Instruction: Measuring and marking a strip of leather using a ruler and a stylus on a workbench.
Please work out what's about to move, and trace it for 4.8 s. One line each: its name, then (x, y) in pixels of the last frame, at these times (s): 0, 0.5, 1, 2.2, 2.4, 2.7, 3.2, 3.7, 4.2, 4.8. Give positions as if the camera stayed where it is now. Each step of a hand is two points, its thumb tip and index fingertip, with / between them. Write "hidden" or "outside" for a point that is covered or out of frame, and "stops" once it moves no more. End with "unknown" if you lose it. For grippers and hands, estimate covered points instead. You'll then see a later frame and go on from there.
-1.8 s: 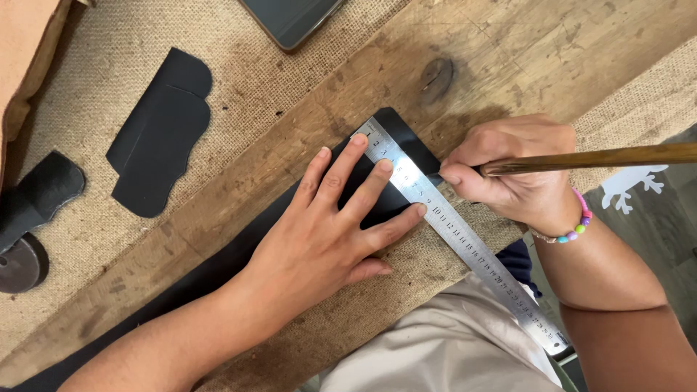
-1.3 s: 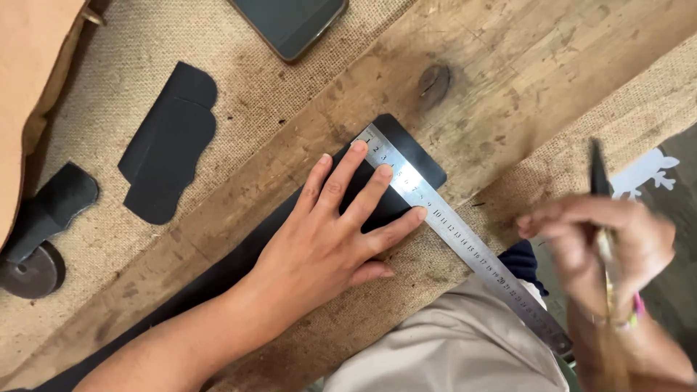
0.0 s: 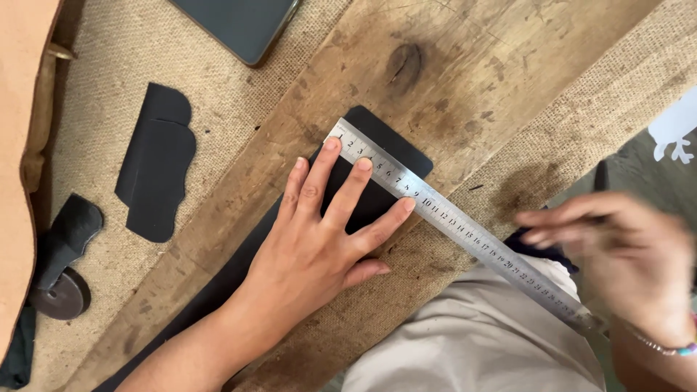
black and gold stylus pen: (601, 234) (550, 138) (534, 146) (529, 150) (528, 160) (463, 237) (536, 135) (641, 248) (533, 135) (511, 278)
right hand: (559, 244)/(555, 223) (462, 167)/(442, 161) (439, 169)/(434, 168) (427, 174)/(421, 162) (424, 179)/(421, 164) (387, 202)/(405, 184) (437, 164)/(432, 153) (571, 210)/(554, 160) (444, 126)/(428, 118) (472, 273)/(493, 252)

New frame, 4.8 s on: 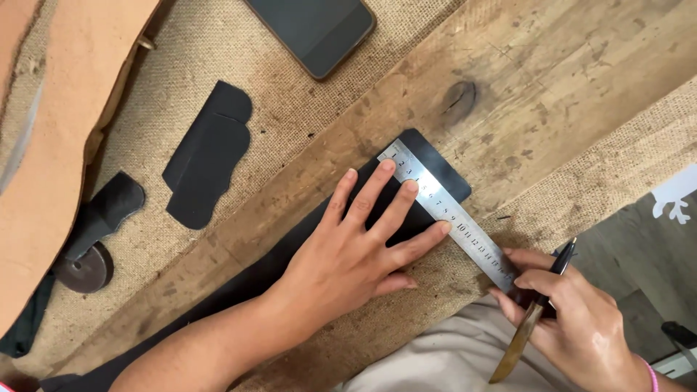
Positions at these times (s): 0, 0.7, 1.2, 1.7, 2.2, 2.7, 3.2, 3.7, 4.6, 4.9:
steel ruler: (486, 254) (501, 261) outside (592, 101) (476, 168) (461, 154) (468, 150) (482, 142) (473, 147) (469, 148)
black and gold stylus pen: (535, 310) (538, 313) outside (655, 145) (539, 164) (531, 161) (551, 152) (577, 138) (563, 145) (556, 146)
long black leather strip: (202, 309) (202, 309) (210, 324) (176, 310) (131, 359) (133, 350) stops
left hand: (413, 290)/(449, 226) (413, 289)/(446, 230) (240, 318)/(187, 311) (167, 330)/(125, 319) (373, 296)/(330, 261) (368, 287)/(334, 242) (363, 288)/(332, 241) stops
right hand: (495, 301)/(519, 283) (507, 303)/(528, 280) outside (599, 130)/(631, 112) (512, 155)/(508, 150) (510, 140)/(506, 149) (525, 129)/(518, 136) (539, 119)/(543, 125) (528, 128)/(535, 132) (521, 129)/(525, 131)

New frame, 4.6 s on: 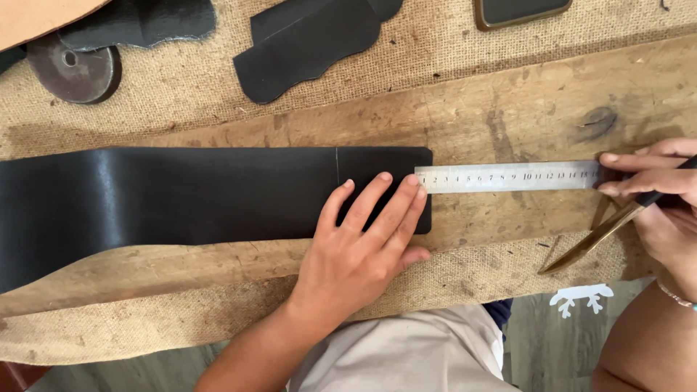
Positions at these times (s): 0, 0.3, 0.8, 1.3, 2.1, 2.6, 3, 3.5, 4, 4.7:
steel ruler: (591, 174) (593, 173) (543, 183) (593, 189) (592, 188) (608, 194) (631, 192) (621, 212) (621, 207) (594, 214)
black and gold stylus pen: (629, 212) (629, 211) (654, 169) (550, 122) (543, 144) (541, 151) (545, 204) (550, 228) (548, 229) (547, 202)
left hand: (433, 249)/(422, 193) (437, 250)/(423, 190) (437, 248)/(423, 192) (434, 245)/(421, 195) (432, 245)/(421, 195) (432, 243)/(421, 198) (426, 242)/(420, 205) (424, 248)/(426, 225) (426, 245)/(424, 218) (425, 251)/(421, 221)
right hand: (608, 184)/(609, 191) (607, 182)/(608, 185) (563, 162)/(553, 161) (458, 143)/(454, 149) (436, 157)/(446, 163) (484, 144)/(471, 161) (499, 191)/(521, 196) (503, 219)/(531, 225) (500, 217)/(526, 222) (678, 175)/(633, 174)

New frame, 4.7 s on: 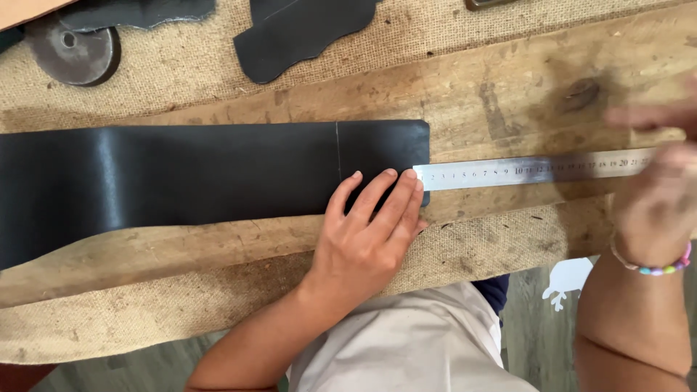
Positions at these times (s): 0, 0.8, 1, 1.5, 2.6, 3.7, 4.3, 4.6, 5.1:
steel ruler: (583, 166) (579, 165) (579, 165) (587, 163) (582, 194) stops
black and gold stylus pen: (538, 164) (535, 128) (534, 132) (547, 178) (545, 223) (542, 215) (530, 172) (530, 174) (525, 189)
left hand: (425, 216)/(420, 189) (421, 216)/(419, 190) (422, 216)/(418, 188) (420, 218)/(418, 196) (414, 221)/(423, 205) (429, 225)/(426, 201) (417, 223)/(422, 200) stops
right hand: (656, 135)/(615, 139) (444, 136)/(446, 161) (436, 142)/(444, 162) (449, 159)/(450, 174) (508, 210)/(515, 214) (518, 200)/(519, 204) (455, 172)/(443, 181) (448, 174)/(442, 181) (434, 180)/(437, 185)

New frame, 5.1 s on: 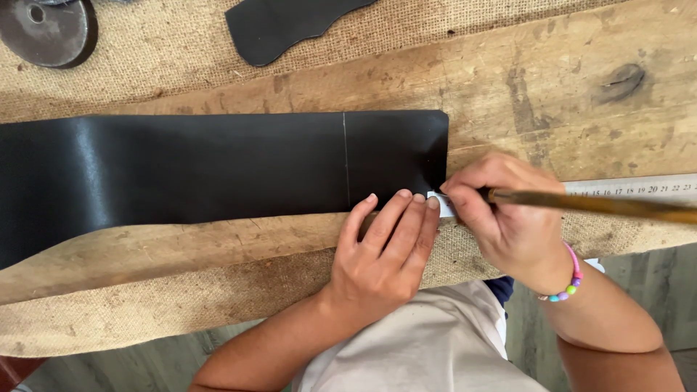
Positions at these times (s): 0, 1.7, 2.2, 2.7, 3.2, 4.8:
steel ruler: (610, 194) outside stops
black and gold stylus pen: (555, 200) (600, 185) (440, 180) (431, 214) hidden outside
long black leather strip: (93, 172) (93, 172) (54, 168) hidden outside outside
left hand: (427, 231)/(434, 206) outside outside unknown
right hand: (450, 186)/(454, 189) (582, 180)/(567, 173) (417, 196)/(426, 167) (409, 227)/(423, 215) (539, 143)/(549, 126) unknown

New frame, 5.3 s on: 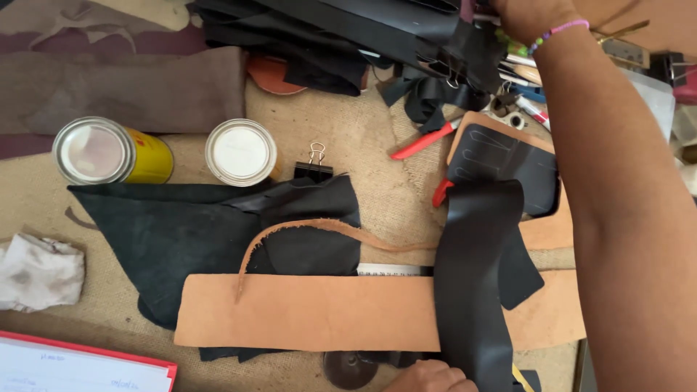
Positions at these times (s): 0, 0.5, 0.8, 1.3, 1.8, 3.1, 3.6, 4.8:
black and gold stylus pen: (525, 383) (525, 383) (525, 383) (525, 383) (525, 383) outside outside outside
brown pen refill case: hidden hidden (616, 357) (526, 343) (551, 369) (585, 352) stops
thin metal pen refill: hidden hidden hidden (474, 323) (471, 321) (506, 391) outside outside
left hand: (471, 388)/outside outside (453, 327)/(444, 285) (469, 323)/(481, 292) (470, 326)/(449, 303) outside/(526, 374) outside outside

